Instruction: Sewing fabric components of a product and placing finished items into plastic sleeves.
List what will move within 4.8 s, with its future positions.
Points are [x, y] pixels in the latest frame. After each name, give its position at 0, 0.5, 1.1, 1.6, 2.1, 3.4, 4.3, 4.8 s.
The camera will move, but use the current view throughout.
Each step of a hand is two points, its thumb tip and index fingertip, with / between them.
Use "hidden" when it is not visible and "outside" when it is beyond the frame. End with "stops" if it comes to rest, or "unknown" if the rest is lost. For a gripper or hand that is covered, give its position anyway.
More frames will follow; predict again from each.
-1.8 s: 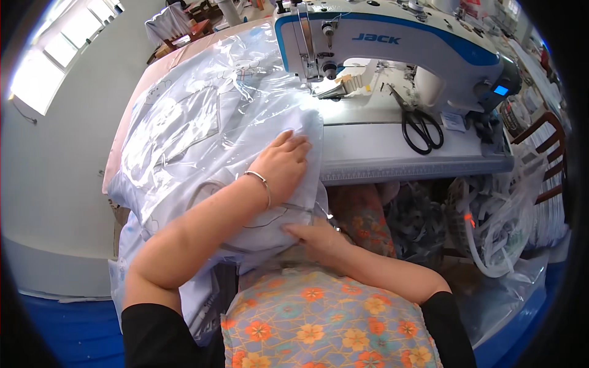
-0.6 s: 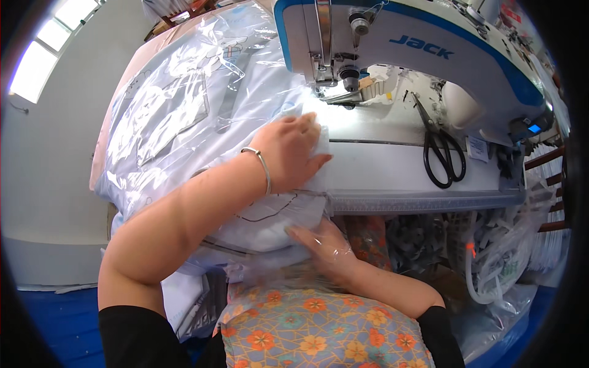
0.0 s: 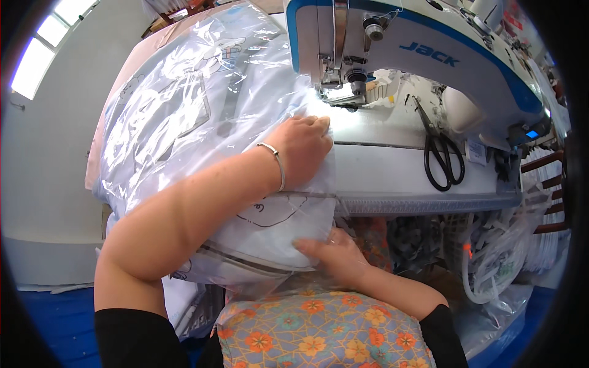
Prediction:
pale blue cartoon-print fabric cover with clear plastic layer: [221, 143] [223, 142] [206, 155] [208, 151] [210, 145] [200, 148] [220, 160] [220, 149]
left hand: [315, 151]/[317, 145] [314, 133]/[315, 129] [312, 87]/[312, 79] [306, 98]/[317, 92] [314, 93]/[321, 76] [291, 235]/[297, 189] [298, 169]/[309, 162] [297, 167]/[326, 141]
right hand: [300, 241]/[290, 230] [306, 222]/[297, 210] [327, 222]/[327, 211] [332, 229]/[331, 220] [327, 228]/[323, 216] [285, 237]/[282, 227] [289, 255]/[280, 246] [297, 234]/[289, 223]

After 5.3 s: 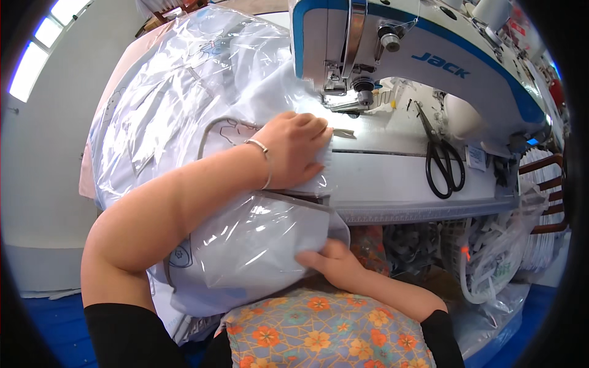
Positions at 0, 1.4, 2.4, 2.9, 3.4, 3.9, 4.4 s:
pale blue cartoon-print fabric cover with clear plastic layer: [221, 147] [228, 138] [176, 195] [174, 168] [215, 182] [218, 213] [221, 244]
left hand: [311, 164]/[325, 134] [307, 144]/[323, 122] [247, 241]/[211, 201] [210, 174]/[205, 141] [287, 78]/[308, 80] [309, 278]/[319, 273] [302, 179]/[308, 147]
right hand: [296, 254]/[289, 246] [332, 216]/[324, 196] [266, 172]/[262, 159] [268, 87]/[259, 84] [253, 205]/[248, 179] [330, 283]/[326, 279] [322, 239]/[308, 218]

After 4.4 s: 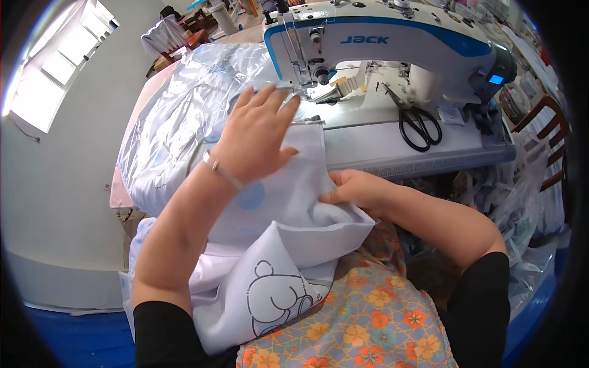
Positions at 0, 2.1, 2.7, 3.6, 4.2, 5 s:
pale blue cartoon-print fabric cover with clear plastic layer: [235, 193] [230, 153] [225, 152] [230, 163] stops
gray fabric strap: hidden hidden hidden [437, 142] [262, 129] [212, 124]
left hand: [291, 145]/[292, 121] [285, 132]/[290, 126] [258, 121]/[263, 112] [445, 127]/[447, 109] [204, 100]/[210, 85] [128, 152]/[133, 141]
right hand: [319, 199]/[308, 188] [472, 191]/[471, 189] [506, 233]/[505, 235] [448, 151]/[453, 171] [362, 100]/[345, 74] [321, 173]/[314, 161]

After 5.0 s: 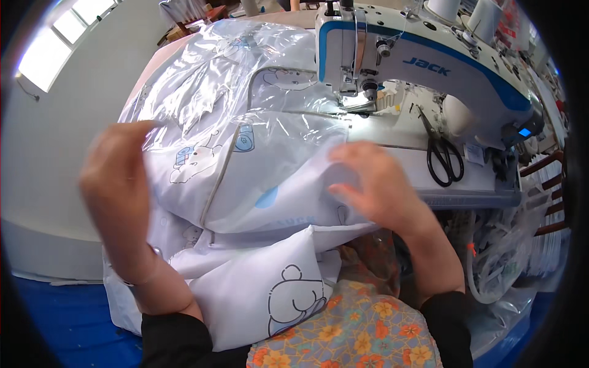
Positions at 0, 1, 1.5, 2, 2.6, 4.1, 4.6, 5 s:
pale blue cartoon-print fabric cover with clear plastic layer: [244, 170] [247, 170] [246, 167] [253, 160] [252, 158] [265, 163] [261, 157] [256, 152]
gray fabric strap: [241, 127] [256, 117] [263, 118] [269, 116] [269, 114] [267, 105] [265, 107] [267, 98]
left hand: [126, 145]/[134, 131] [303, 144]/[305, 138] [310, 128]/[310, 127] [307, 130]/[308, 126] [329, 120]/[329, 115] [161, 92]/[162, 74] [328, 137]/[337, 126] [325, 137]/[335, 124]
right hand: [354, 202]/[347, 186] [346, 118]/[341, 112] [344, 187]/[340, 176] [353, 161]/[345, 137] [355, 140]/[360, 115] [337, 146]/[336, 131] [349, 171]/[336, 157] [338, 164]/[330, 156]

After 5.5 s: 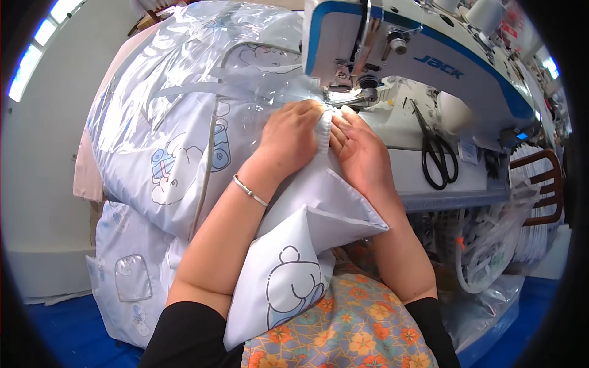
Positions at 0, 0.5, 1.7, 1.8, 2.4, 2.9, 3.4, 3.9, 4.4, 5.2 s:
pale blue cartoon-print fabric cover with clear plastic layer: [230, 156] [229, 157] [232, 154] [233, 154] [236, 160] [239, 154] [241, 157] [238, 171] [247, 168] [236, 167]
gray fabric strap: [225, 90] [226, 89] [229, 77] [230, 78] [275, 86] [276, 81] [253, 68] stops
left hand: [307, 127]/[319, 111] [311, 126]/[323, 113] [314, 128]/[324, 110] [313, 131]/[322, 118] [306, 127]/[315, 112] [313, 123]/[318, 112] [269, 145]/[290, 123] [276, 95]/[282, 92] [282, 106]/[307, 88] [310, 132]/[313, 117]
right hand: [345, 124]/[336, 109] [346, 119]/[336, 102] [374, 93]/[375, 88] [373, 94]/[373, 89] [345, 173]/[329, 162] [349, 157]/[332, 153] [349, 151]/[334, 142] [381, 148]/[360, 147] [320, 118]/[315, 128] [391, 140]/[365, 132]

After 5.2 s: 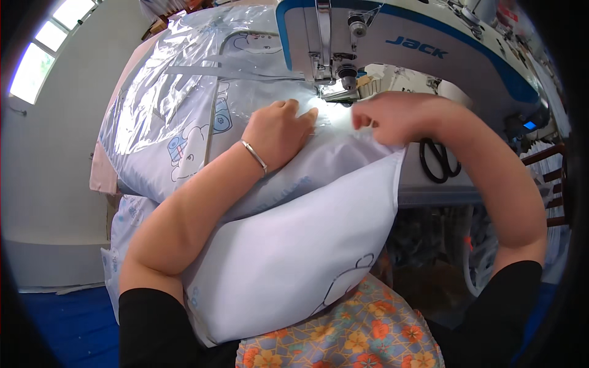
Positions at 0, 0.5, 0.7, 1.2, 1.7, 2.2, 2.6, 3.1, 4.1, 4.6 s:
pale blue cartoon-print fabric cover with clear plastic layer: [235, 161] [233, 144] [233, 136] [239, 125] [235, 135] [231, 129] [228, 132] [226, 129] [232, 125] [232, 126]
left hand: [305, 127]/[309, 113] [317, 126]/[322, 119] [313, 122]/[317, 119] [306, 112]/[308, 113] [308, 107]/[310, 106] [295, 102]/[299, 97] [295, 105]/[298, 100] [292, 105]/[296, 101] [309, 124]/[306, 122] [309, 120]/[307, 119]
right hand: [385, 132]/[360, 125] [345, 145]/[335, 141] [339, 139]/[331, 138] [329, 127]/[321, 120] [338, 136]/[330, 126] [344, 152]/[325, 132] [325, 153]/[314, 127] [312, 145]/[310, 117] [322, 155]/[315, 137] [342, 152]/[325, 133]

